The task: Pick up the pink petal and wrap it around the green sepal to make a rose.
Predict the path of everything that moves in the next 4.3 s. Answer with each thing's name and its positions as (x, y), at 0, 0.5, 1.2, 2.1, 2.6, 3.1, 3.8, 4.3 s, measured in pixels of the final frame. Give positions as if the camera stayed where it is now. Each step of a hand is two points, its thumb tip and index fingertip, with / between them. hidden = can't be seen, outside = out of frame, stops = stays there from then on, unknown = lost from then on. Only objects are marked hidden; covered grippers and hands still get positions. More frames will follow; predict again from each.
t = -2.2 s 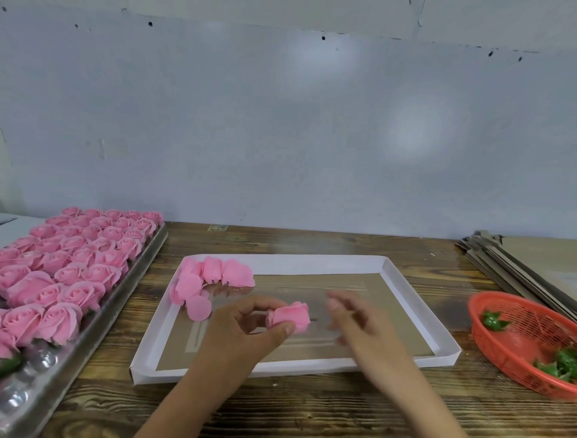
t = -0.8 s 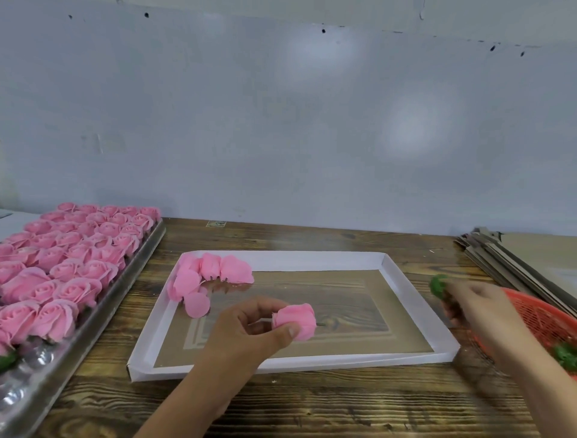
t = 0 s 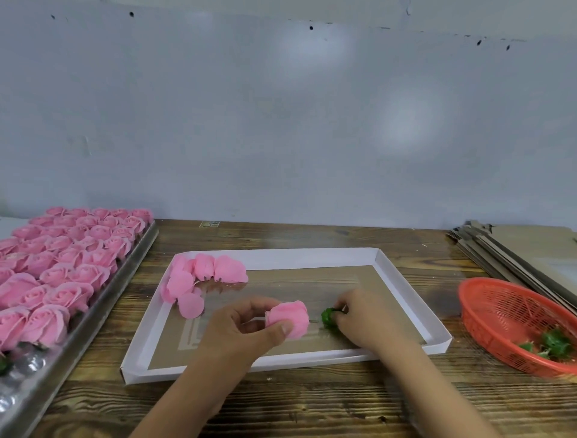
pink rose head: (288, 320) (278, 310) (273, 306) (274, 316) (279, 302) (295, 320) (287, 321) (270, 342)
green sepal: (330, 318) (304, 305) (295, 303) (289, 318) (293, 316) (292, 353) hidden hidden
left hand: (293, 331)/(288, 303) (284, 320)/(281, 297) (278, 313)/(278, 294) (287, 330)/(285, 307) (298, 325)/(291, 297) (299, 329)/(305, 306) (309, 344)/(301, 296) (296, 325)/(299, 333)
right hand: (329, 309)/(330, 314) (304, 317)/(302, 300) (302, 315)/(303, 296) (290, 333)/(290, 313) (282, 326)/(278, 305) (294, 345)/(274, 334) (275, 335)/(270, 317) (268, 355)/(267, 335)

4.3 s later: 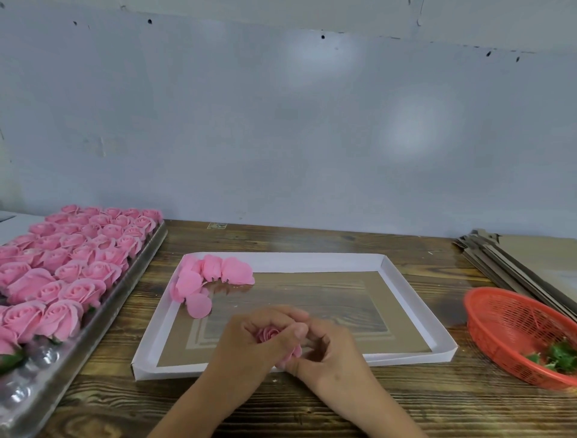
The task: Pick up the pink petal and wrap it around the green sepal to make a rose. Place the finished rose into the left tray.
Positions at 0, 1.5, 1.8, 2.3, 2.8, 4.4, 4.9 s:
pink rose head: (278, 343) (302, 305) (298, 306) (293, 309) (295, 309) hidden hidden
left hand: (304, 328)/(306, 335) (320, 344)/(313, 306) (301, 323)/(301, 303) (302, 325)/(301, 299) (309, 334)/(305, 306) unknown
right hand: (276, 357)/(274, 337) (292, 331)/(289, 305) (283, 323)/(287, 300) (283, 331)/(286, 303) (298, 315)/(288, 305) unknown

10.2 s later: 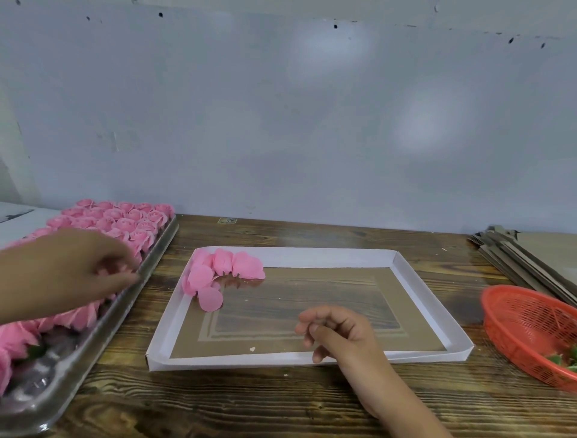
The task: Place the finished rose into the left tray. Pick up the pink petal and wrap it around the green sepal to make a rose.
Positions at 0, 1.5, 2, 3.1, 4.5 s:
pink rose head: (248, 266) (304, 274) (309, 286) (299, 300) (297, 334)

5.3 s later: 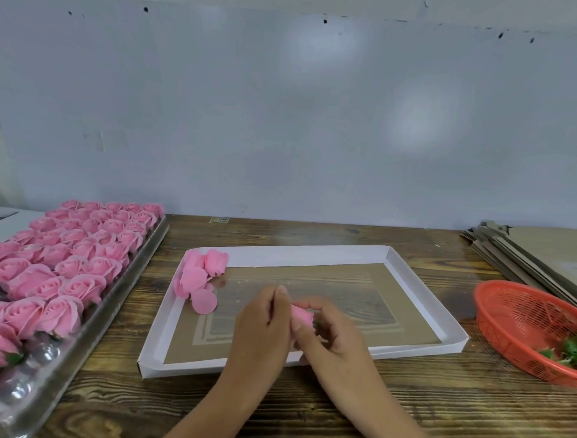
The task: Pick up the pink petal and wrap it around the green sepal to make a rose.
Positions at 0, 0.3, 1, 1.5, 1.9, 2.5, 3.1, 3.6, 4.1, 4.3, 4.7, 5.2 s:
pink rose head: (298, 320) (299, 315) (296, 323) (285, 320) (289, 324) (289, 323) (287, 321) (288, 322) (288, 321) (288, 321) (289, 321) (282, 321)
green sepal: hidden hidden hidden hidden hidden (535, 316) (443, 278) (378, 309) (403, 310) (415, 311) (441, 313) (302, 310)
left hand: (281, 284)/(290, 312) (295, 286)/(300, 306) (278, 280)/(286, 307) (263, 285)/(267, 312) (269, 287)/(270, 314) (267, 285)/(270, 313) (264, 285)/(269, 311) (264, 284)/(269, 311) (265, 284)/(267, 314) (264, 285)/(267, 313) (266, 284)/(270, 313) (264, 284)/(274, 307)
right hand: (292, 321)/(285, 308) (300, 314)/(288, 308) (293, 322)/(278, 302) (479, 290)/(466, 275) (519, 341)/(526, 344) (527, 337)/(518, 319) (432, 277)/(415, 273) (374, 316)/(356, 309) (477, 373)/(439, 361) (482, 367)/(441, 348) (409, 315)/(408, 307) (282, 312)/(288, 268)

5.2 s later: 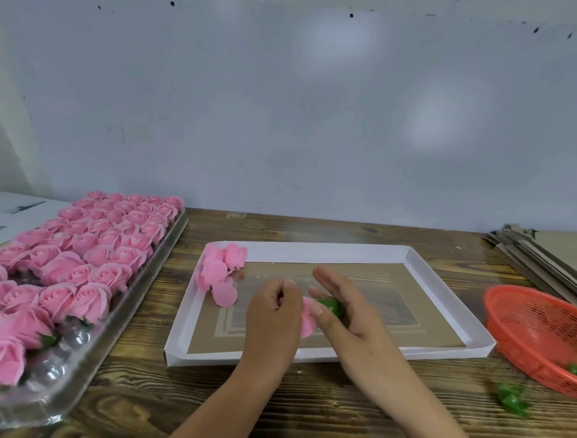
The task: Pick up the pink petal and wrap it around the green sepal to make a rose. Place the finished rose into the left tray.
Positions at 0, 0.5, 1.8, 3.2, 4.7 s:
pink rose head: (307, 317) (305, 317) (318, 290) (307, 311) hidden
green sepal: (330, 307) (319, 304) (333, 305) (313, 340) hidden
left hand: (288, 280)/(298, 302) (289, 279)/(304, 307) (355, 305)/(337, 276) (325, 286)/(336, 316) unknown
right hand: (310, 307)/(316, 264) (318, 324)/(316, 283) (321, 316)/(322, 292) (311, 340)/(296, 299) unknown

